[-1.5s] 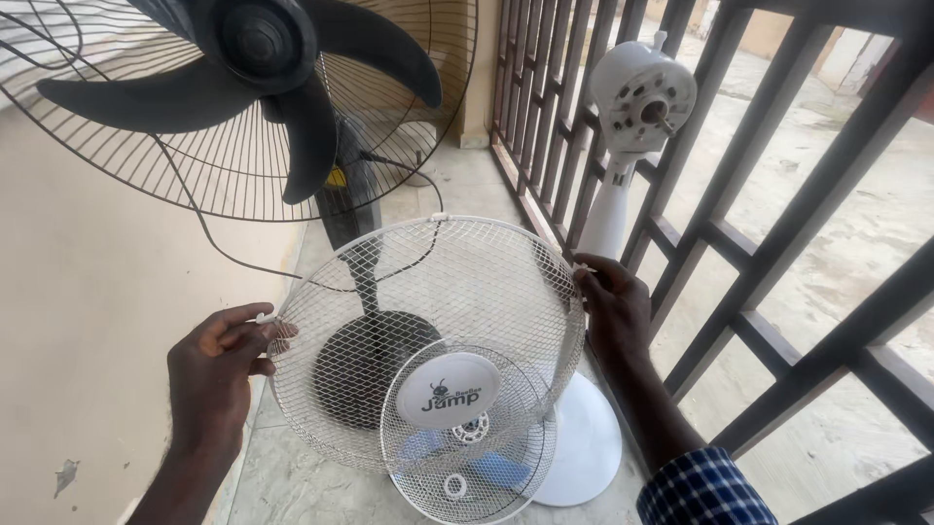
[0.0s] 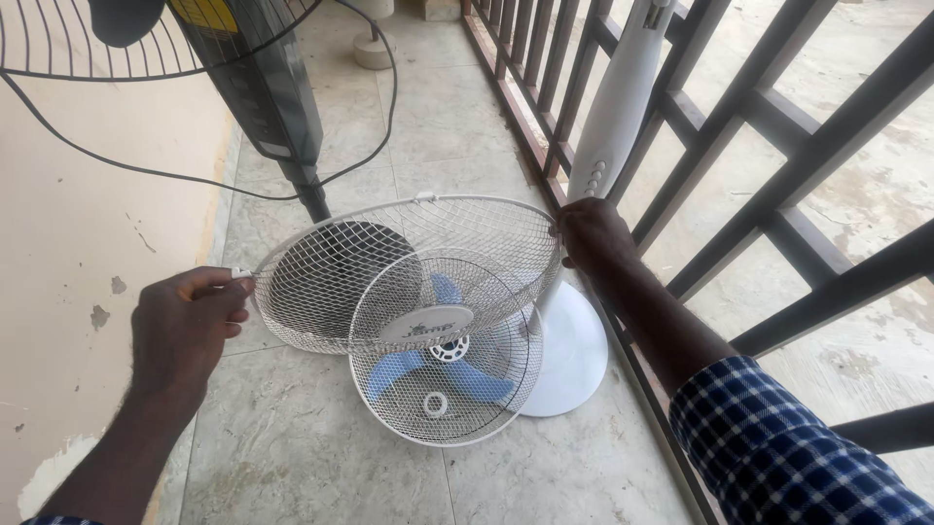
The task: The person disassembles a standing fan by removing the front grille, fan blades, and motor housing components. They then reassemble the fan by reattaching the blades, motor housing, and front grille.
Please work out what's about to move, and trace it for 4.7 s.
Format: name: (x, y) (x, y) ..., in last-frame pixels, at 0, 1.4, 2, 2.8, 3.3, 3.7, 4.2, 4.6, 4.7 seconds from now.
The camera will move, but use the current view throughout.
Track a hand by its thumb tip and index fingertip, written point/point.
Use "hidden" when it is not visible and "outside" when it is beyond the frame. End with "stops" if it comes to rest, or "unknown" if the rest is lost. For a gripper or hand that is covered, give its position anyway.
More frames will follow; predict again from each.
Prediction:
white mesh front fan grille: (409, 280) (410, 353) (410, 353) (410, 353) (410, 353) hidden hidden hidden hidden
left hand: (245, 285)/(247, 288) (389, 338)/(389, 342) (346, 254)/(353, 263) outside outside outside unknown
right hand: (560, 220)/(551, 223) (477, 291)/(476, 286) (462, 240)/(461, 237) outside outside outside unknown

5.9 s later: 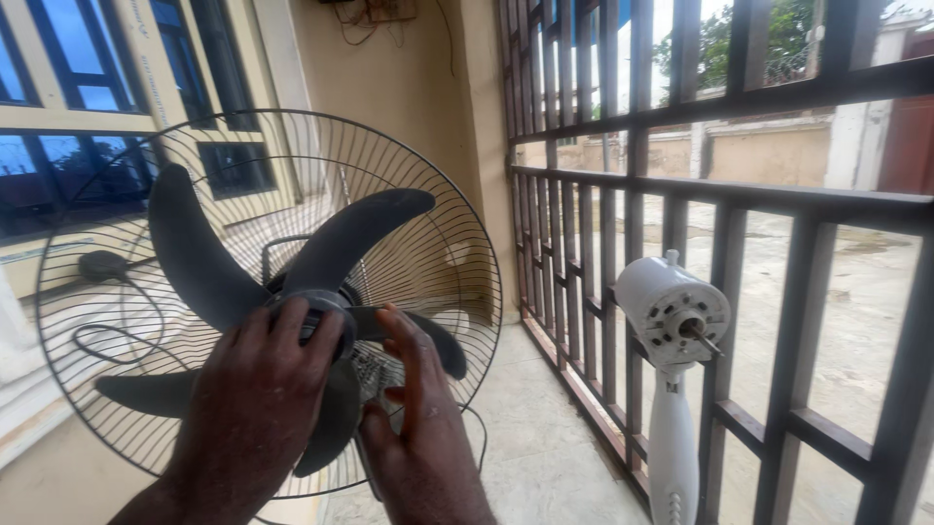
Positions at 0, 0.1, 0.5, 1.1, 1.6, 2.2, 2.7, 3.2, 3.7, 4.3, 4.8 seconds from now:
black five-blade fan propeller: (309, 327) (313, 326) (322, 322) (319, 323) (319, 325) (314, 326) (313, 329) (324, 326) (314, 324) (308, 308) (305, 307)
left hand: (311, 374)/(325, 313) (317, 375)/(327, 317) (327, 371)/(327, 316) (333, 321)/(304, 300) (349, 335)/(281, 355) (343, 343)/(309, 349) (313, 324)/(329, 397) (325, 324)/(339, 383) (321, 320)/(330, 382) (337, 319)/(276, 362) (335, 332)/(280, 361)
right hand: (376, 412)/(385, 308) (380, 408)/(391, 308) (371, 406)/(385, 317) (377, 415)/(379, 334) (377, 420)/(379, 342) (372, 420)/(372, 337) (372, 428)/(373, 343) (393, 403)/(397, 339) (404, 402)/(400, 411) (413, 388)/(413, 384) (412, 401)/(402, 395)

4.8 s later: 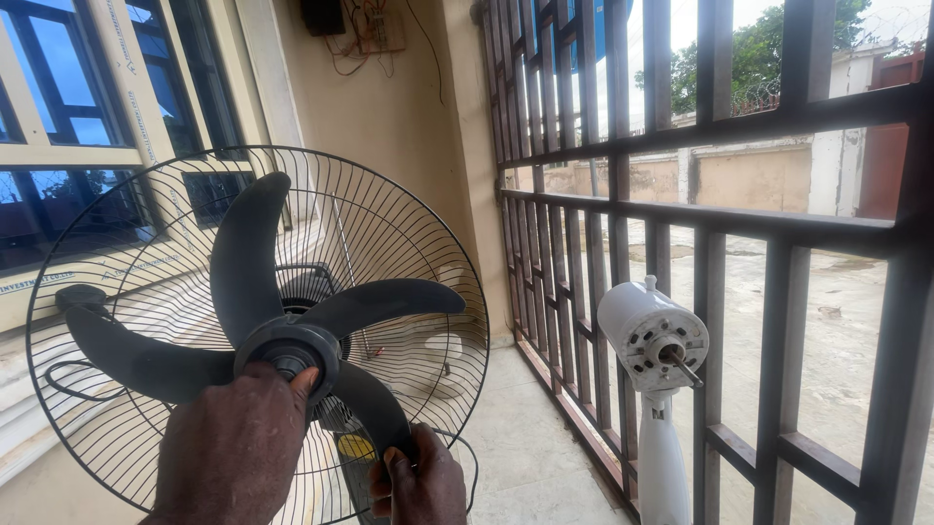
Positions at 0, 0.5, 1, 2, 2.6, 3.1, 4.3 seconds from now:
black five-blade fan propeller: (287, 360) (293, 364) (288, 374) (292, 366) (293, 367) (295, 371) (295, 379)
black blade retaining cap: (286, 367) (291, 371) (287, 381) (291, 373) (291, 375) (293, 379) (292, 388)
left hand: (315, 386)/(261, 416) (317, 398)/(261, 418) (253, 429)/(253, 364) (309, 408)/(262, 367) (306, 413)/(253, 377) (303, 420)/(262, 375) (290, 409)/(279, 361)
right hand: (396, 450)/(387, 443) (403, 450)/(399, 445) (428, 420)/(430, 395) (436, 426)/(436, 396) (436, 423)/(437, 400) (432, 420)/(436, 407) (400, 437)/(421, 406)

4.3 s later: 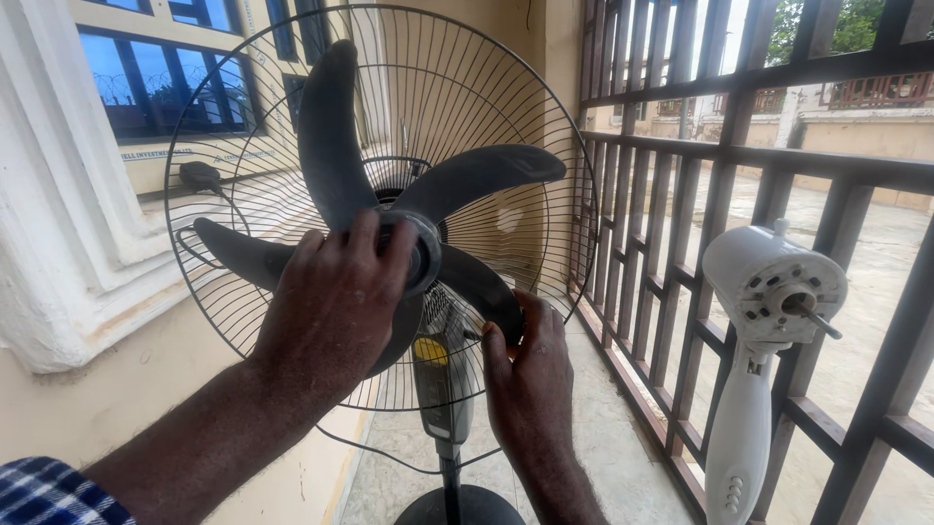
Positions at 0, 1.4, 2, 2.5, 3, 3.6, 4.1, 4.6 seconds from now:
black blade retaining cap: (397, 258) hidden hidden hidden hidden hidden (369, 251) (383, 381)
left hand: (393, 280)/(388, 227) (406, 292)/(373, 221) (397, 282)/(377, 228) (404, 276)/(393, 231) (404, 291)/(376, 252) (407, 280)/(393, 237) (392, 285)/(415, 249) (412, 393)/(387, 354)

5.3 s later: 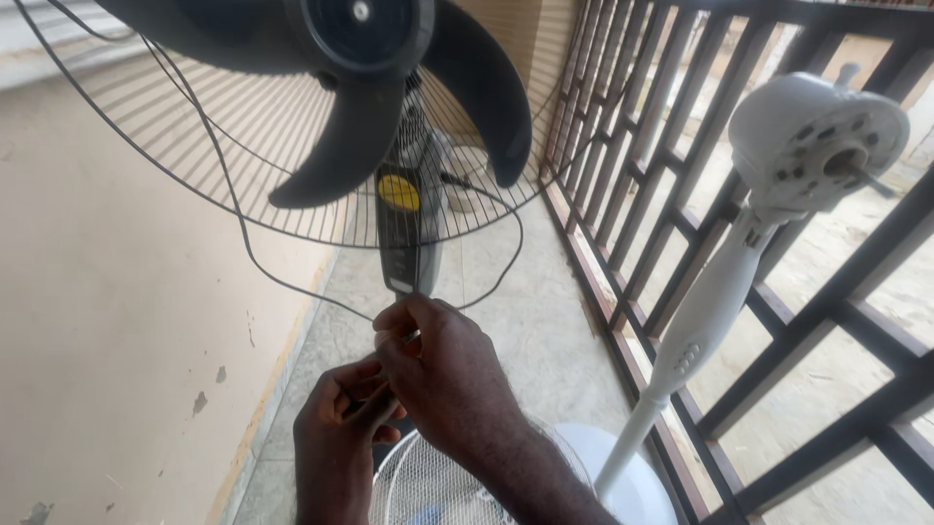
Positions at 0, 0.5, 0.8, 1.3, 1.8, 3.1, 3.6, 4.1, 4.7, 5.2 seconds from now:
black five-blade fan propeller: (362, 22) (362, 22) (362, 22) (362, 22) (362, 22) (362, 22) (362, 22) (371, 4) outside outside
black blade retaining cap: (385, 397) (437, 417) (471, 451) outside (453, 517) stops
left hand: (395, 375)/(383, 370) (435, 408)/(439, 408) (446, 438)/(449, 436) (465, 503)/(452, 519) (438, 456)/(430, 470) (282, 152)/(260, 99) (324, 151)/(288, 84) (333, 152)/(285, 86) (346, 149)/(303, 76) (355, 149)/(313, 72)
right hand: (383, 341)/(390, 338) (444, 400)/(448, 391) (470, 432)/(465, 428) (499, 523)/outside (497, 458)/(498, 466) (411, 124)/(435, 81) (413, 117)/(429, 90) (412, 110)/(426, 85) (417, 103)/(445, 69) (410, 96)/(447, 58)

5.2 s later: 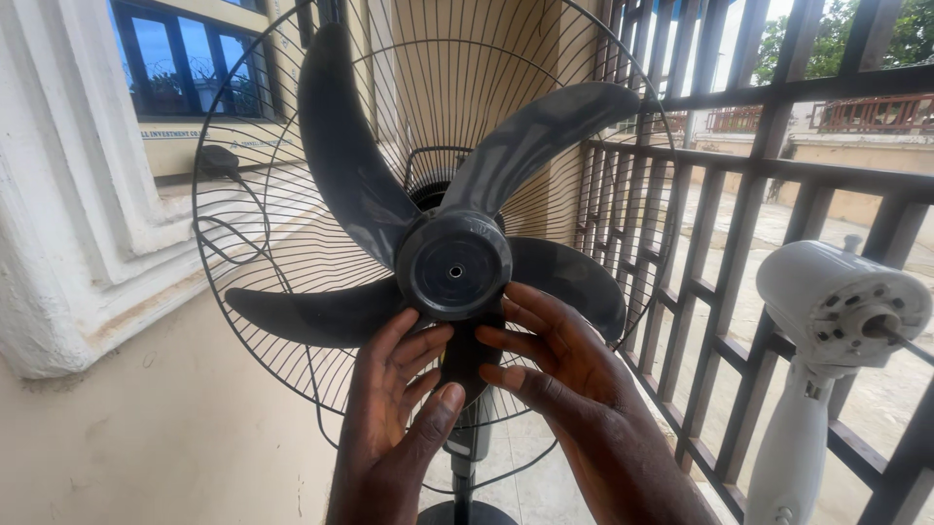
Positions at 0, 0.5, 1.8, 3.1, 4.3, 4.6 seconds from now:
black five-blade fan propeller: (454, 267) (457, 297) outside outside outside outside
left hand: (451, 384)/(407, 312) (412, 377)/(408, 347) outside outside outside outside
right hand: (501, 358)/(510, 298) (517, 377)/(516, 317) outside outside outside outside

